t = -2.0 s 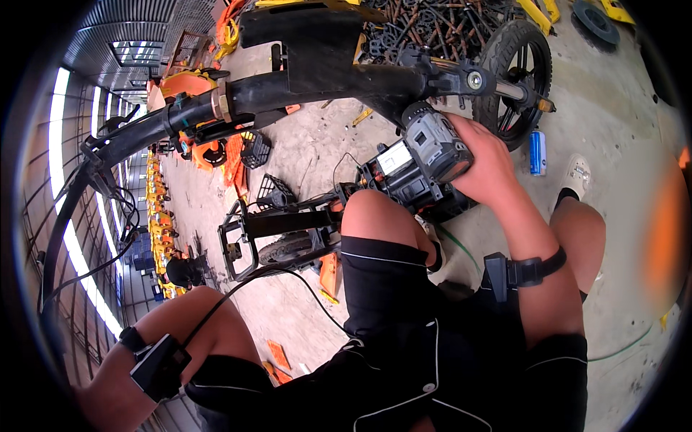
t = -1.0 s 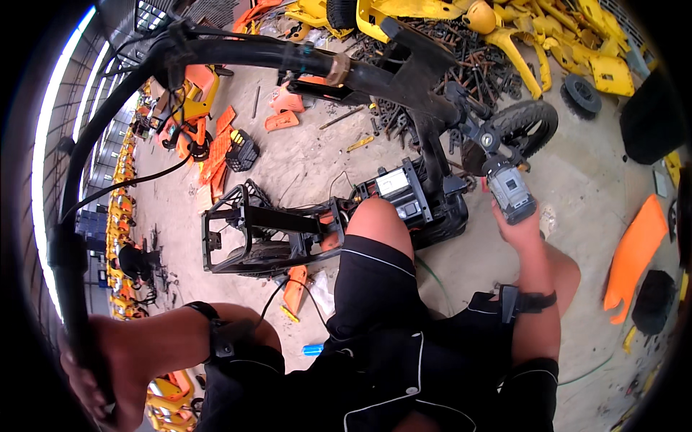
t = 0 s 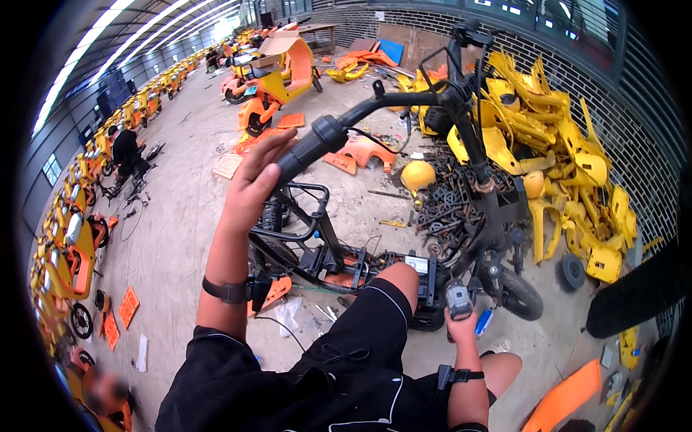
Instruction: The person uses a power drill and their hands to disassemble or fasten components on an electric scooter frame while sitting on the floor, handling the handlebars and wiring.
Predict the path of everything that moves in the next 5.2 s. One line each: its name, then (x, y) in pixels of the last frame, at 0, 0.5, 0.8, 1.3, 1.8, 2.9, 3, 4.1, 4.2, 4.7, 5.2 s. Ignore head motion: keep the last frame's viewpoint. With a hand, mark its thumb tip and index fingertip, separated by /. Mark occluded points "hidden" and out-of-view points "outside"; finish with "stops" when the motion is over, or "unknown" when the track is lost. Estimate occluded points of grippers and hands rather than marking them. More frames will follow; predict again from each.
grey cordless power drill: (458, 300) (442, 302) (440, 307) (436, 319) (437, 324) (428, 340) (429, 340) (432, 334) (435, 335) (424, 335) (427, 335)
black electric scooter frame with handlebars: (478, 243) (471, 247) (472, 246) (462, 250) (465, 255) (446, 261) (446, 261) (476, 269) (482, 269) (473, 274) (481, 272)
left hand: (276, 165)/(284, 132) (318, 159)/(297, 147) (323, 157)/(300, 148) (316, 160)/(294, 152) (318, 160)/(294, 153) (325, 160)/(302, 151) (326, 159)/(303, 151) (322, 158)/(300, 146) (320, 157)/(297, 146) (317, 156)/(293, 149) (319, 152)/(293, 141)
right hand: (445, 310)/(460, 296) (433, 313)/(445, 298) (435, 316)/(445, 302) (437, 328)/(447, 314) (439, 335)/(446, 321) (425, 353)/(433, 344) (425, 353)/(434, 345) (423, 345)/(427, 344) (422, 345)/(426, 344) stops

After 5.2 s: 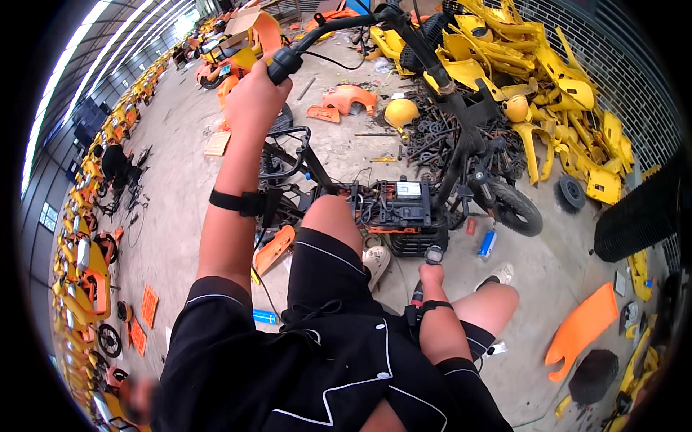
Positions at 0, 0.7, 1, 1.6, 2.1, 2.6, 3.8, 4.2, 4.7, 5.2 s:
grey cordless power drill: (432, 257) (423, 254) (422, 252) (420, 253) (431, 243) (425, 240) (422, 238) (418, 250) (433, 244) (424, 241)
black electric scooter frame with handlebars: (458, 164) (453, 161) (447, 154) (420, 125) (386, 102) (377, 93) (376, 105) (400, 120) (399, 122) (393, 126)
left hand: (287, 81)/(265, 79) (288, 88)/(267, 83) (280, 92)/(262, 87) (274, 99)/(261, 92) (281, 98)/(266, 89) (283, 101)/(266, 88) (279, 93)/(263, 84) (284, 85)/(264, 76) stops
right hand: (424, 268)/(427, 269) (415, 264)/(420, 262) (412, 263)/(414, 262) (410, 263)/(414, 263) (421, 254)/(424, 252) (414, 241)/(418, 239) (412, 244)/(412, 246) (408, 257)/(410, 259) (423, 243)/(422, 245) (414, 244)/(414, 245)

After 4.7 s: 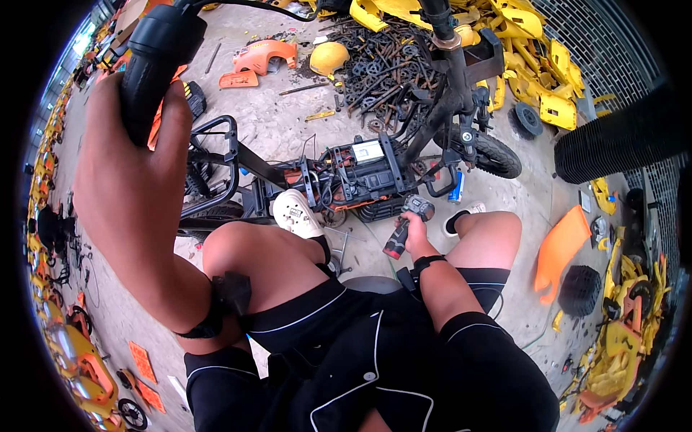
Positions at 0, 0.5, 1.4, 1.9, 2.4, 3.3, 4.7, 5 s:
grey cordless power drill: (414, 212) (405, 211) (399, 212) (399, 213) (395, 214) (392, 212) (382, 192) (382, 192)
black electric scooter frame with handlebars: (435, 121) (427, 129) (423, 129) (420, 131) (382, 109) (417, 110) (434, 90) (452, 99)
left hand: (179, 88)/(133, 76) (185, 82)/(141, 80) (187, 82)/(142, 84) (187, 84)/(140, 84) (193, 91)/(151, 80) (195, 96)/(149, 82) (187, 105)/(144, 90) (188, 95)/(145, 93)
right hand: (403, 213)/(402, 214) (395, 218)/(393, 217) (390, 220)/(388, 220) (388, 223)/(389, 221) (385, 228)/(391, 222) (382, 224)/(384, 218) (381, 210)/(383, 209) (382, 210)/(383, 207)

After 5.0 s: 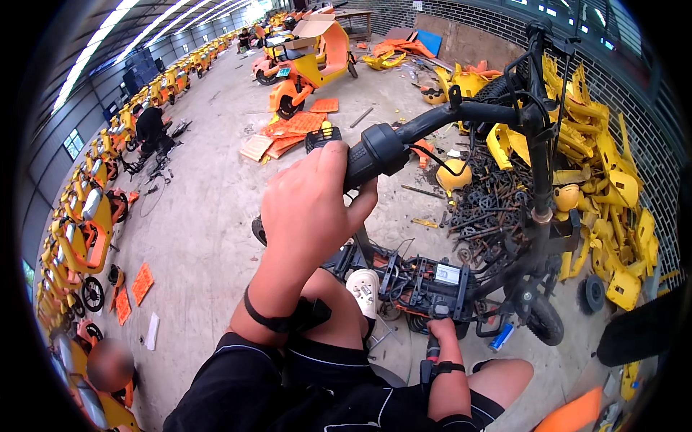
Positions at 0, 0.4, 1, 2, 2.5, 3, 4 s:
grey cordless power drill: (439, 312) (449, 311) (447, 319) (446, 317) (445, 328) (443, 327) (440, 325)
black electric scooter frame with handlebars: (512, 270) (517, 277) (517, 275) (504, 266) (498, 270) (490, 259) (485, 265)
left hand: (366, 181)/(342, 159) (366, 182)/(340, 163) (364, 186)/(342, 160) (366, 187)/(345, 154) (370, 185)/(348, 154) (350, 185)/(328, 160) (334, 168)/(307, 141)
right hand: (430, 326)/(433, 324) (440, 327)/(442, 324) (438, 329)/(443, 327) (437, 326)/(446, 316) (433, 336)/(442, 328) (428, 332)/(432, 331) (427, 326)/(427, 323)

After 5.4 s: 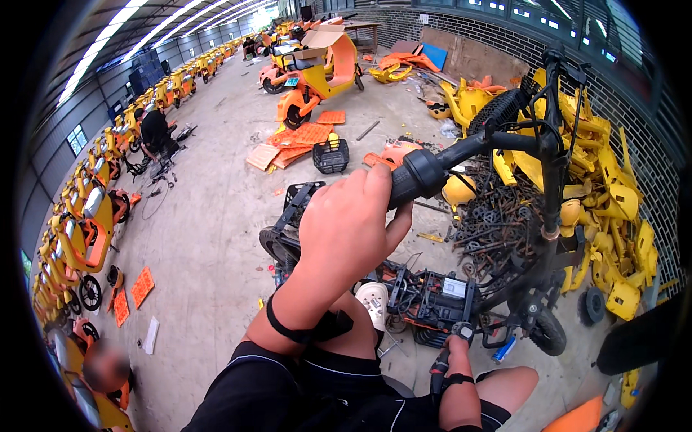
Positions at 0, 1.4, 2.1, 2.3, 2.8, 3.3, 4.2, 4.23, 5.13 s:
grey cordless power drill: (460, 334) (443, 353) (454, 365) (454, 362) (461, 346) (455, 340) (456, 332) (455, 332) (455, 325)
black electric scooter frame with handlebars: (522, 281) (490, 277) (484, 298) (492, 299) (507, 296) (508, 285) (506, 277) (504, 277) (523, 279)
right hand: (447, 340)/(448, 340) (434, 362)/(433, 363) (441, 373)/(440, 372) (441, 370)/(441, 370) (448, 352)/(450, 348) (442, 344)/(445, 342) (442, 339)/(441, 340) stops

